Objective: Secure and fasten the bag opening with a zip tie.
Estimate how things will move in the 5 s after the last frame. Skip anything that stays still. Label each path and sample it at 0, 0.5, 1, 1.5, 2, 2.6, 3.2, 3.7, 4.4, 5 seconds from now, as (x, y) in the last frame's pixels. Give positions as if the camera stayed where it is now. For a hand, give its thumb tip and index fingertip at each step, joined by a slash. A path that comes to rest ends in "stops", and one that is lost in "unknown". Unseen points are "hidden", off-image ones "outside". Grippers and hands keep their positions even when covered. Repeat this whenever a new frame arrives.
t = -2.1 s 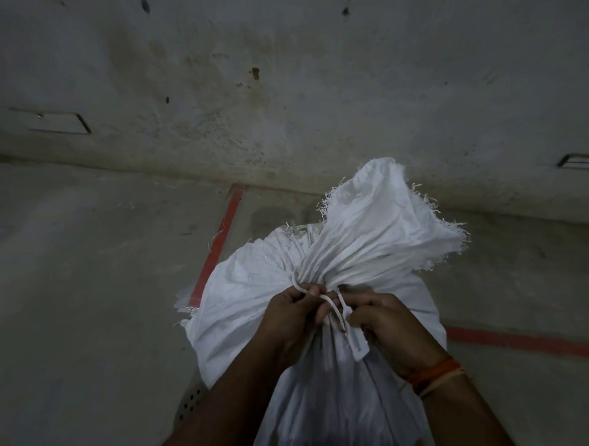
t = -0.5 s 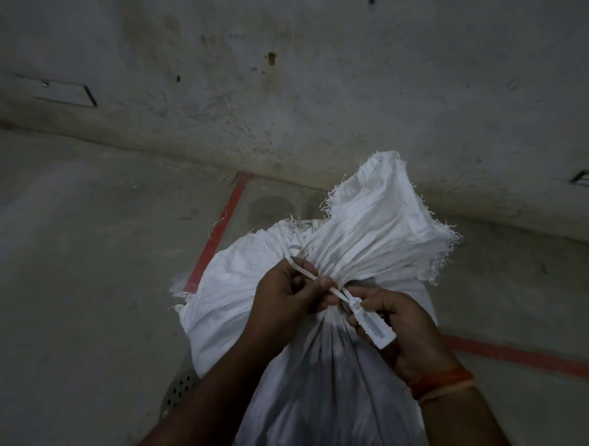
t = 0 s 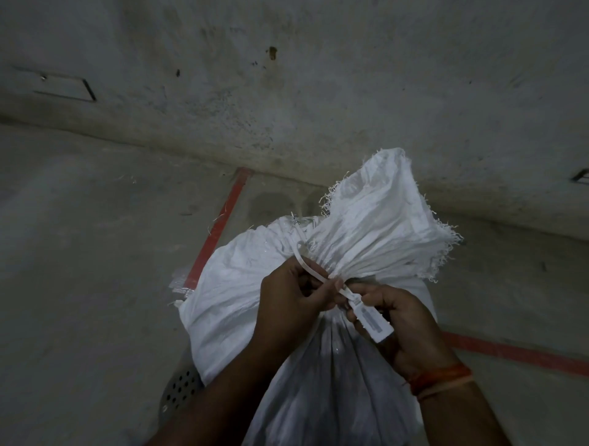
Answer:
white zip tie with tag: (356, 303) (352, 303) (346, 298) (335, 291) (320, 297) (312, 295) (309, 287) (317, 283) (323, 286) (325, 288)
left hand: (339, 280)/(329, 281) (344, 283)/(331, 285) (341, 289)/(324, 284) (333, 286)/(327, 288) (325, 298)/(327, 294) (332, 296)/(316, 294) (305, 279)/(309, 284) (308, 274)/(318, 269) (314, 277)/(324, 274) (314, 279)/(325, 275)
right hand: (356, 297)/(338, 291) (355, 296)/(338, 294) (352, 293)/(332, 287) (338, 295)/(327, 281) (330, 298)/(326, 284) (326, 298)/(339, 300) (369, 335)/(352, 327) (347, 335)/(335, 310) (328, 307)/(338, 313) (325, 303)/(343, 315)

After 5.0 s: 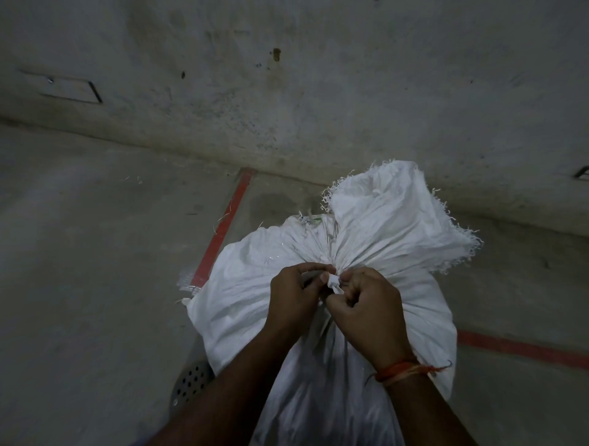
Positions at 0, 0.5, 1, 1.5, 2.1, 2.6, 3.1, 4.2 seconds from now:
left hand: (322, 274)/(333, 270) (324, 274)/(333, 270) (323, 274)/(333, 270) (320, 273)/(333, 270) (321, 274)/(334, 271) (320, 274)/(331, 270) (323, 277)/(335, 274) (358, 234)/(320, 210)
right hand: (334, 296)/(351, 307) (335, 297)/(352, 308) (332, 290)/(342, 306) (334, 291)/(360, 295) (321, 289)/(338, 292) (326, 297)/(324, 266) (321, 292)/(336, 290) (385, 236)/(397, 249)

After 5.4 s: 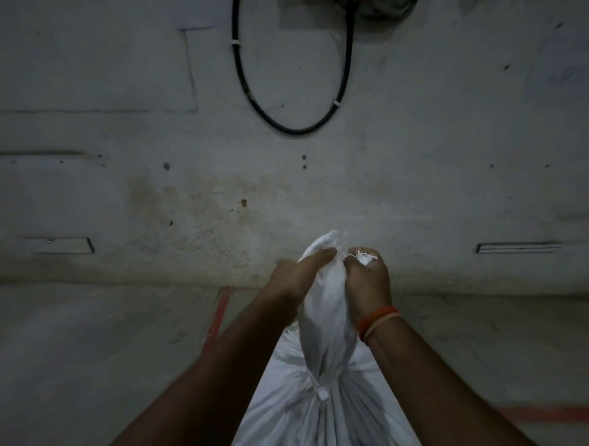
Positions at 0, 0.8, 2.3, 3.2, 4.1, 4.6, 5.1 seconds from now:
white woven sack: (324, 377) (326, 387) (314, 378) (312, 406) (311, 423) (312, 425) (315, 418)
white zip tie with tag: (322, 393) (321, 382) (318, 384) (321, 401) (316, 410) (309, 410) (320, 405)
left hand: (336, 249)/(316, 261) (337, 282)/(323, 297) (298, 308)/(305, 328) (301, 356)/(301, 377) (302, 385)/(293, 361) (307, 436)/(288, 349) (301, 397)/(291, 363)
right hand: (343, 260)/(339, 257) (347, 261)/(369, 247) (321, 329)/(336, 300) (334, 335)/(327, 358) (327, 398)/(315, 357) (328, 398)/(319, 360) (331, 397)/(320, 360)

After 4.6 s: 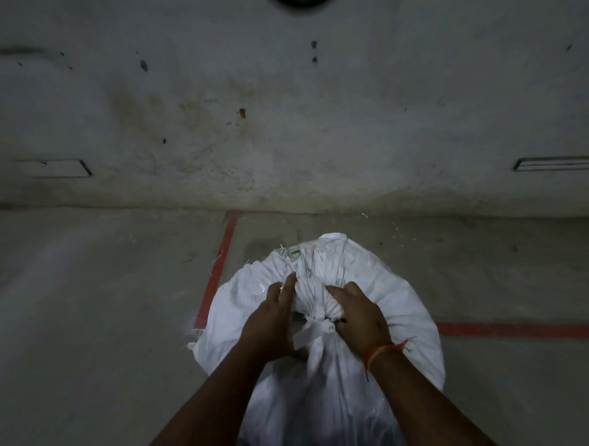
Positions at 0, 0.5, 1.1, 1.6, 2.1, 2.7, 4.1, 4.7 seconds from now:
white woven sack: (318, 344) (321, 336) (323, 323) (318, 207) outside outside outside outside
white zip tie with tag: (315, 330) (326, 324) (324, 308) (327, 158) outside outside outside outside
left hand: (312, 353)/(292, 272) (306, 317)/(297, 285) (300, 296)/(301, 282) (301, 160)/(310, 146) outside outside outside outside
right hand: (335, 319)/(326, 283) (339, 318)/(327, 283) (337, 304)/(336, 279) (354, 138)/(358, 148) outside unknown

